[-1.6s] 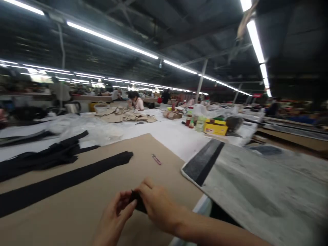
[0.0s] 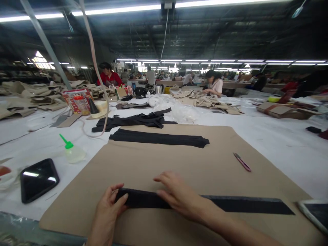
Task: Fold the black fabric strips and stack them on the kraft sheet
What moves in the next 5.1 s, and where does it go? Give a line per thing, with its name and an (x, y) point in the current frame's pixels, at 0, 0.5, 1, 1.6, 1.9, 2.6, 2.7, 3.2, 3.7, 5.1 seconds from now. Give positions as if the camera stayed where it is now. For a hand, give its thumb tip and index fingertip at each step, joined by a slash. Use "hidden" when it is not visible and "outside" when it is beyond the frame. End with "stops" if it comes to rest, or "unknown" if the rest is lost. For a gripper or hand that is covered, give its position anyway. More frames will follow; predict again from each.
black fabric strip: (208, 203) (196, 201) (194, 200) (191, 200) (189, 199) (193, 199) (191, 199) (190, 198) (190, 198) (195, 206)
left hand: (131, 191)/(123, 184) (117, 217)/(126, 202) (114, 219)/(120, 202) (114, 218)/(120, 201) (113, 218)/(119, 200) (111, 216)/(120, 201) (110, 216)/(120, 202) (116, 209)/(127, 193) (113, 209)/(132, 196) (150, 213)/(167, 199)
right hand: (160, 190)/(154, 180) (129, 196)/(126, 195) (128, 196)/(122, 196) (130, 199)/(122, 200) (128, 200)/(122, 199) (137, 197)/(134, 199) (137, 197)/(136, 200) (139, 200)/(140, 201) (150, 201)/(150, 202) (187, 207)/(188, 209)

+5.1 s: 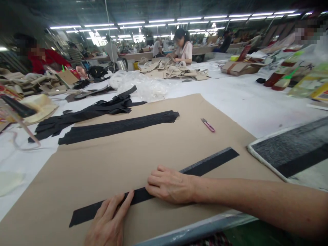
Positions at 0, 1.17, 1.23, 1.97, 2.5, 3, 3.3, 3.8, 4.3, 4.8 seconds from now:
black fabric strip: (163, 186) (182, 184) (182, 183) (183, 182) (182, 182) (191, 177) (192, 177) (197, 178) (193, 177) (193, 176)
right hand: (153, 193)/(156, 192) (195, 180)/(194, 181) (195, 180)/(194, 180) (209, 177)/(207, 175) (227, 172)/(222, 171) (232, 169)/(225, 169) (233, 167)/(222, 164) (239, 163)/(228, 163) (232, 171)/(227, 171) (231, 168)/(224, 168)

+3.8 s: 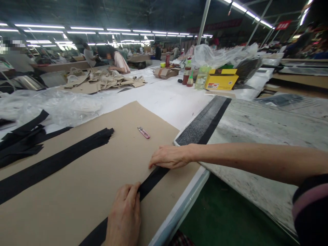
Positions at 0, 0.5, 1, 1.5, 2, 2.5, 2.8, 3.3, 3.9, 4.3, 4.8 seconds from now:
black fabric strip: (114, 217) (112, 217) (111, 215) (112, 216) (116, 212) (118, 211) (118, 211) (118, 213) (117, 213) (115, 215) (107, 218)
left hand: (136, 194)/(141, 185) (135, 197)/(142, 187) (129, 202)/(138, 186) (130, 202)/(145, 181) (133, 199)/(151, 178) (134, 198)/(153, 177) (134, 199)/(153, 178) (134, 200)/(153, 178) (134, 200)/(152, 178) (136, 200)/(152, 179) (139, 200)/(150, 179)
right hand: (157, 169)/(150, 173) (155, 179)/(153, 181) (154, 176)/(150, 178) (159, 179)/(155, 177) (165, 175)/(161, 173) (172, 171)/(168, 169) (175, 168)/(172, 166) (177, 164)/(174, 163) (184, 162)/(176, 159) (174, 171)/(160, 166) (174, 176)/(156, 171)

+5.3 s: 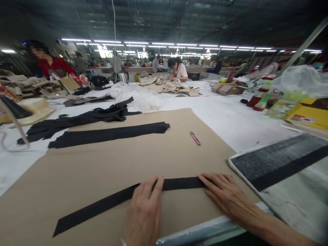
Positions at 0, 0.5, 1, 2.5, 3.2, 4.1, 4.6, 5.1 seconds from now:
black fabric strip: (143, 187) (141, 188) (142, 191) (157, 189) (161, 187) (158, 180) (106, 179) (127, 157)
left hand: (153, 196)/(162, 178) (115, 207)/(126, 189) (98, 210)/(120, 189) (118, 209)/(135, 186) (65, 207)/(77, 188) (66, 211)/(73, 197) (63, 185)/(64, 188) (62, 157)/(64, 156)
right hand: (210, 188)/(200, 175) (154, 194)/(143, 182) (150, 195)/(138, 185) (173, 190)/(156, 185) (176, 189)/(157, 186) unknown

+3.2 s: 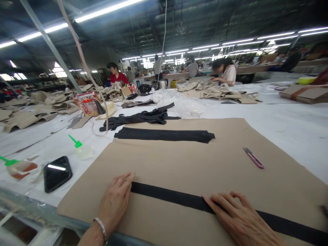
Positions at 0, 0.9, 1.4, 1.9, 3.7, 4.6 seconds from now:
black fabric strip: (213, 206) (205, 195) (154, 175) (172, 160) hidden hidden
left hand: (129, 186)/(135, 175) (128, 190)/(131, 180) (127, 169)/(127, 171) (127, 147)/(126, 147) unknown

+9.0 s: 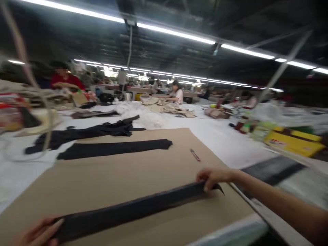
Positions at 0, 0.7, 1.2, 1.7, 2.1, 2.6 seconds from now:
black fabric strip: (143, 207) (150, 203) stops
right hand: (209, 196)/(201, 190) (215, 188)/(211, 186) unknown

